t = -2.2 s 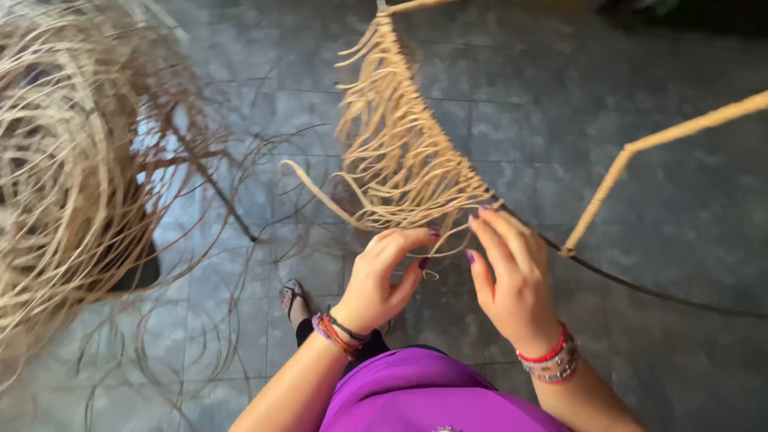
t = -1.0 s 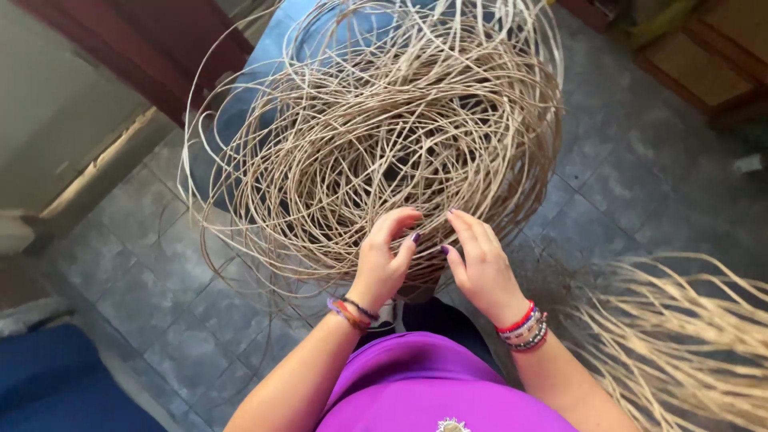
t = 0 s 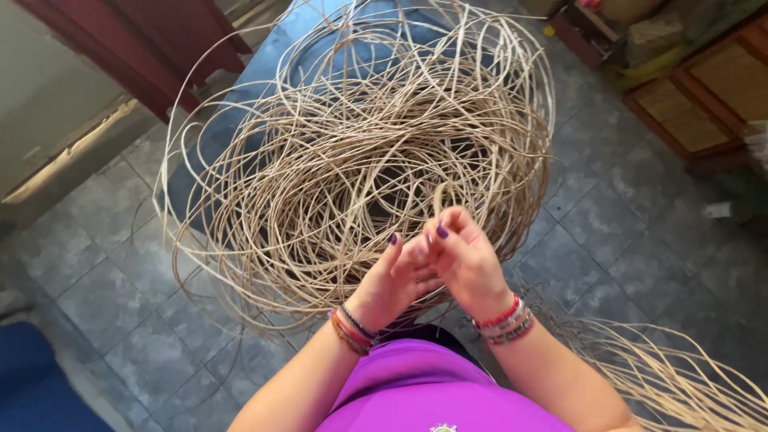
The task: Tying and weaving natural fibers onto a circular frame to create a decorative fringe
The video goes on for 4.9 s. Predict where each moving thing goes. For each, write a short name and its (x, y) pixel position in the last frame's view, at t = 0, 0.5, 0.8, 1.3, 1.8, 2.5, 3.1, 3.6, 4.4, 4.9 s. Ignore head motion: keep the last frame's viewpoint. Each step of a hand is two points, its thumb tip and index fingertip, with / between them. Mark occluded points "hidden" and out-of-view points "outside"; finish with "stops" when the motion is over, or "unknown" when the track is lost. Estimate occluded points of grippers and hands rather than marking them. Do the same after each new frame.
tan natural fiber strand: (439, 202) (453, 241) (421, 262) (440, 323) (439, 332) (450, 356) (442, 370) (424, 357) outside outside
left hand: (399, 236)/(436, 240) (367, 148)/(384, 170) (482, 277)/(510, 292) (448, 295)/(450, 330) (415, 246)/(418, 277) (474, 389)/(469, 422) (434, 284)/(438, 313) (396, 241)/(408, 266) outside outside
right hand: (438, 229)/(440, 226) (497, 291)/(495, 276) (459, 299)/(462, 282) (451, 336)/(435, 332) (451, 365)/(439, 366) (449, 414)/(445, 395) (453, 425)/(442, 417) (458, 394)/(443, 392) outside outside

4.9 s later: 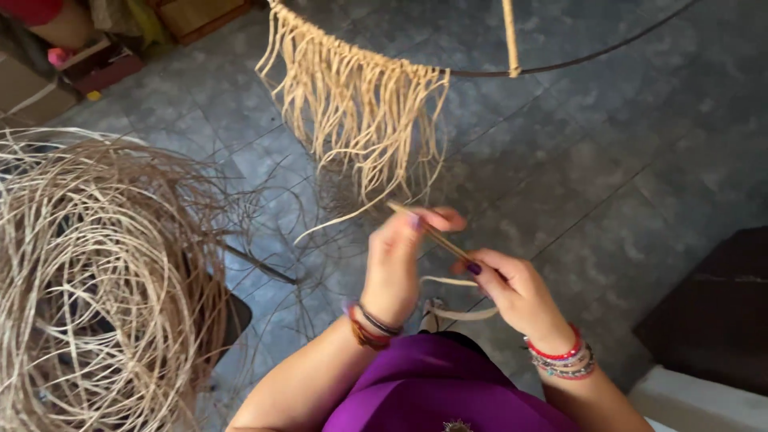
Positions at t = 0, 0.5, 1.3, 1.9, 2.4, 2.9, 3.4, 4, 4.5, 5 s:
tan natural fiber strand: (448, 246) (526, 243) (556, 197) (521, 228) (515, 232) (478, 220) (451, 196) (535, 62) (467, 86) (487, 119)
left hand: (417, 212)/(452, 226) (457, 211)/(431, 148) (528, 241)/(525, 235) (505, 243)/(503, 241) (517, 247)/(509, 229) (416, 224)/(417, 221) (391, 193)/(396, 191) (477, 173)/(495, 167) (476, 133)/(470, 109) (504, 163)/(506, 159)
right hand: (473, 266)/(460, 270) (556, 245)/(554, 252) (547, 231)/(529, 230) (538, 225)/(521, 224) (522, 231)/(504, 231) (540, 217)/(533, 230) (510, 206)/(504, 207) (578, 64)/(560, 56) (478, 79)/(481, 90) (498, 132)/(484, 137)

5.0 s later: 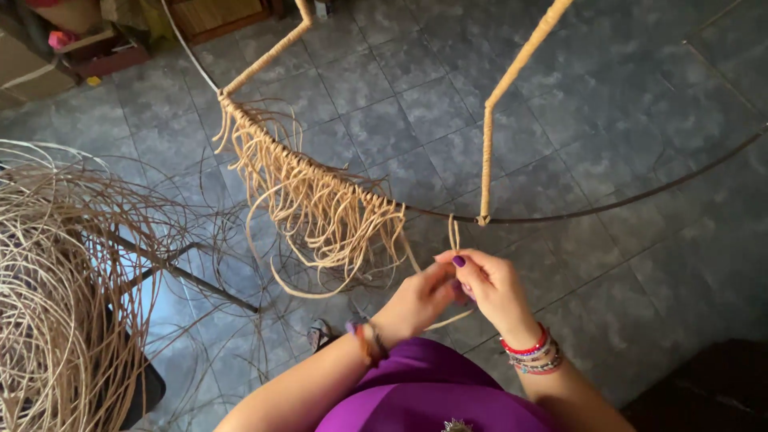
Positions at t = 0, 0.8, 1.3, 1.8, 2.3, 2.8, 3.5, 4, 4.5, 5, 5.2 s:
tan natural fiber strand: (454, 235) (450, 246) (444, 232) (450, 221) (454, 227) (453, 227) (444, 214) (436, 211) (435, 200) (392, 224) (390, 228)
left hand: (464, 287)/(469, 279) (440, 277)/(444, 267) (447, 302)/(437, 296) (460, 254)/(463, 262) (480, 313)/(476, 325) (479, 266)/(475, 282) (472, 231)/(469, 260) (441, 315)/(426, 330) (374, 313)/(364, 302) (390, 210)/(415, 193) (388, 187)/(390, 220)
right hand: (459, 259)/(445, 259) (474, 260)/(464, 255) (465, 251)/(459, 250) (456, 232)/(449, 231) (463, 226)/(458, 220) (462, 226)/(454, 222) (461, 223)/(447, 222) (458, 215)/(448, 211) (467, 208)/(458, 199) (413, 230)/(399, 232) (409, 231)/(398, 224)

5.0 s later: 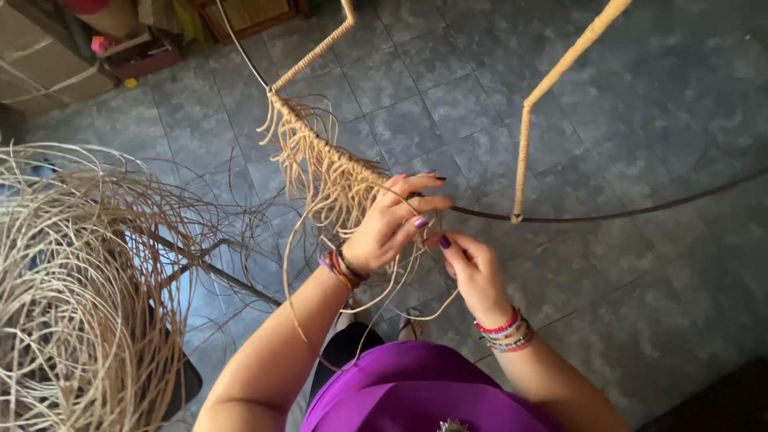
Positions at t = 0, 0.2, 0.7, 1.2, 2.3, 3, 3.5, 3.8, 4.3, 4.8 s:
tan natural fiber strand: (422, 234) (420, 238) (459, 248) (447, 244) (421, 256) (407, 257) hidden hidden hidden hidden
left hand: (422, 222)/(447, 204) (421, 200)/(422, 232) (443, 157)/(431, 195) (407, 135)/(406, 174) (389, 279)/(388, 312) (358, 309)/(389, 281) (136, 405)/(134, 390) outside/(16, 428) outside (18, 309)/(13, 287)
right hand: (443, 239)/(428, 241) (439, 241)/(428, 234) (468, 279)/(470, 273) (455, 295)/(443, 300) (447, 248)/(443, 243) (439, 237)/(444, 211) (202, 402)/(172, 384) (95, 430)/(52, 413) (73, 315)/(45, 292) (73, 254)/(57, 244)

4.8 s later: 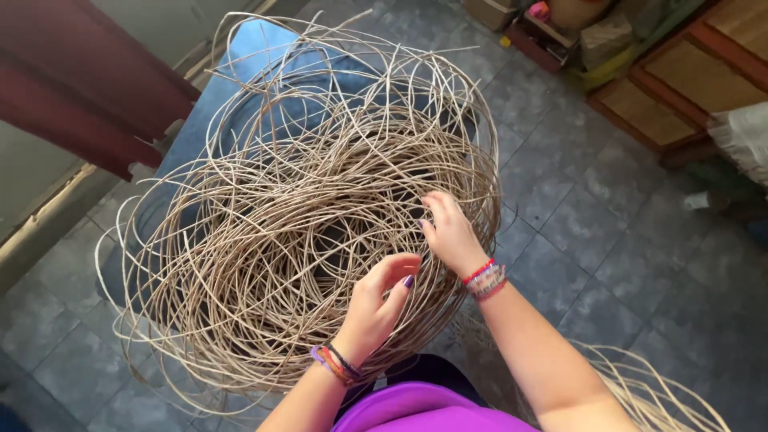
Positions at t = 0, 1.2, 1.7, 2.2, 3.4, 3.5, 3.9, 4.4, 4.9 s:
tan natural fiber strand: hidden (358, 329) (343, 369) outside outside outside outside outside outside
left hand: (404, 284)/(418, 261) (380, 421)/(402, 409) (347, 424)/outside outside outside outside outside outside outside
right hand: (422, 220)/(423, 198) (389, 367)/(386, 392) outside outside outside outside outside outside outside

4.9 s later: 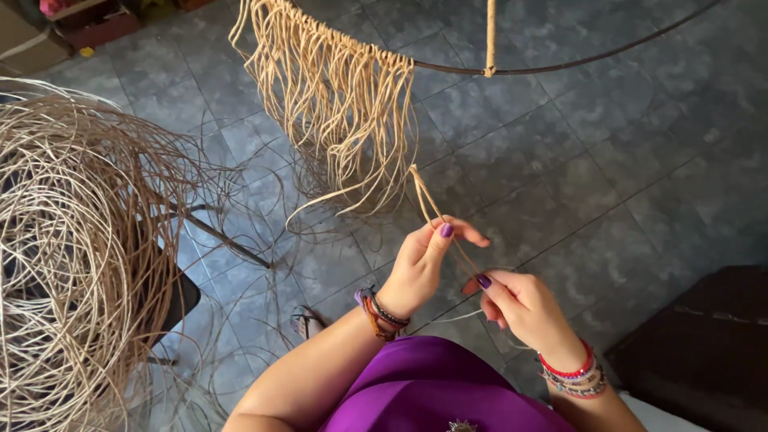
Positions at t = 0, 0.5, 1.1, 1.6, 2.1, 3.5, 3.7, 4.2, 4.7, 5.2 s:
tan natural fiber strand: (462, 256) (484, 241) (493, 174) (454, 163) (431, 163) (483, 117) (504, 55) (459, 94) (468, 131) (489, 89)
left hand: (448, 224)/(479, 238) (459, 233)/(453, 271) (337, 168)/(337, 174) (329, 164)/(343, 161) (336, 173)/(352, 171) (337, 155)/(355, 140) (379, 145)/(385, 158) (443, 128)/(437, 126) (451, 109)/(454, 116) (475, 61)/(479, 79)
right hand: (487, 278)/(466, 297) (518, 254)/(508, 251) (569, 201)/(555, 204) (507, 174)/(495, 180) (467, 169)/(460, 175) (524, 125)/(506, 122) (532, 60)/(514, 52) (456, 92)/(459, 47) (461, 163)/(470, 168) (493, 124)/(487, 120)

